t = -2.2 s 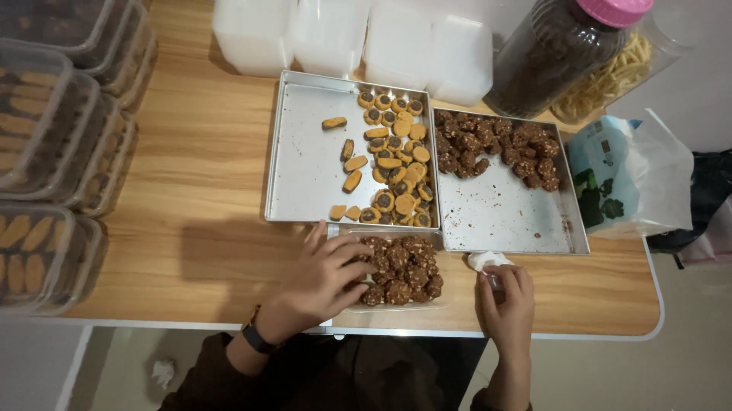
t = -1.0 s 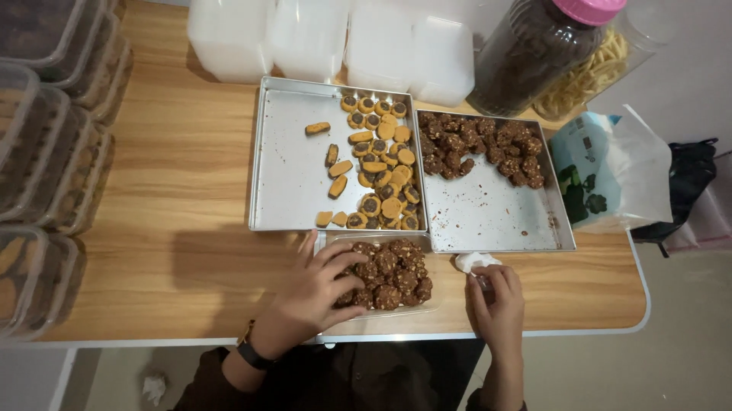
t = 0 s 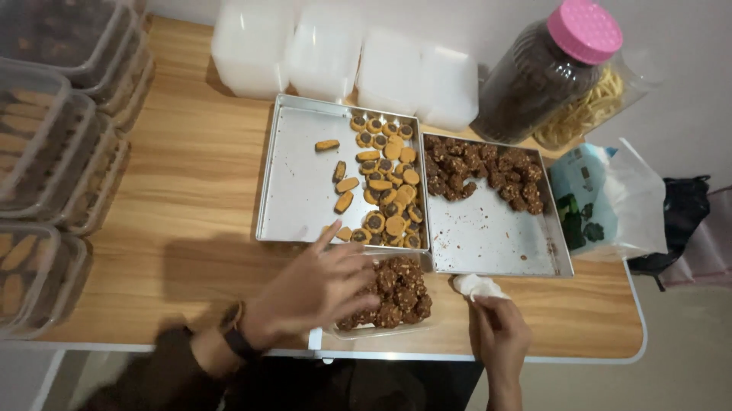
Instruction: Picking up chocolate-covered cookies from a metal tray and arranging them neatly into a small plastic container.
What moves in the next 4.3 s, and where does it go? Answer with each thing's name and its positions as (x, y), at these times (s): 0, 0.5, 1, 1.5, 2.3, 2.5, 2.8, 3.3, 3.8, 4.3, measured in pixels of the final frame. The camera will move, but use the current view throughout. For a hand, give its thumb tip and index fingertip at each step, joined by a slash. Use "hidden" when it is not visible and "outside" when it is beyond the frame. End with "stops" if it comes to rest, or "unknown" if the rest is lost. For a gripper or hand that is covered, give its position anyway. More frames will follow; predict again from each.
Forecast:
clear plastic lid: hidden (392, 72) (444, 81) (498, 308) (450, 326) (427, 377) (417, 395) (421, 370) (387, 326) (385, 306)
crumpled white tissue: (478, 288) (474, 294) (476, 290) (542, 279) (536, 301) (481, 386) (491, 368) (505, 341) (527, 321) (527, 321)
left hand: (376, 305)/(369, 284) (378, 98)/(380, 104) (412, 98)/(411, 89) (436, 369)/(414, 357) (382, 342)/(398, 338) (400, 385)/(395, 378) outside/(456, 399) (357, 365)/(352, 371) (347, 326)/(341, 336) (328, 313)/(354, 295)
right hand: (474, 305)/(478, 300) (487, 301)/(493, 293) (471, 300)/(479, 288) (554, 291)/(547, 294) (537, 321)/(537, 313) (520, 401)/(501, 398) (443, 377)/(432, 370) (530, 339)/(521, 339) (461, 326)/(453, 295) (443, 313)/(445, 291)

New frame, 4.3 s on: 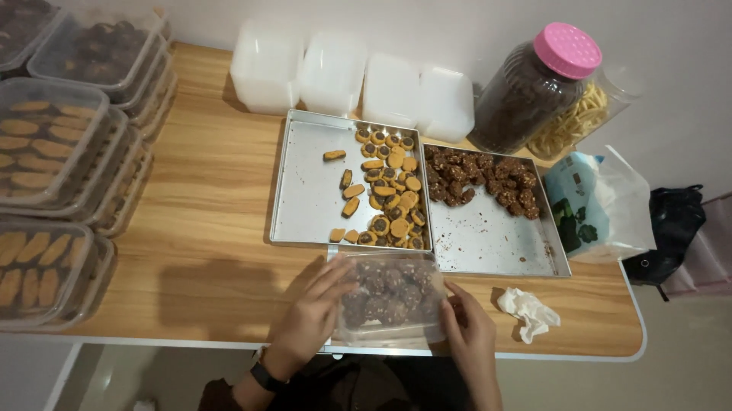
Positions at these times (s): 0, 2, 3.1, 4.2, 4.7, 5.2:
clear plastic container of chocolate cookies: (389, 296) (378, 322) (375, 318) (358, 307) (359, 302) (12, 164)
clear plastic lid: (390, 298) (384, 318) (380, 317) (365, 301) (364, 298) (53, 146)
left hand: (336, 304)/(360, 285) (336, 300)/(347, 279) (331, 299)/(344, 283) (312, 289)/(322, 271) (310, 285)/(318, 270) outside
right hand: (445, 304)/(447, 285) (434, 327)/(439, 289) (427, 315)/(431, 283) (420, 320)/(422, 284) (429, 320)/(424, 278) (429, 311)/(425, 276)

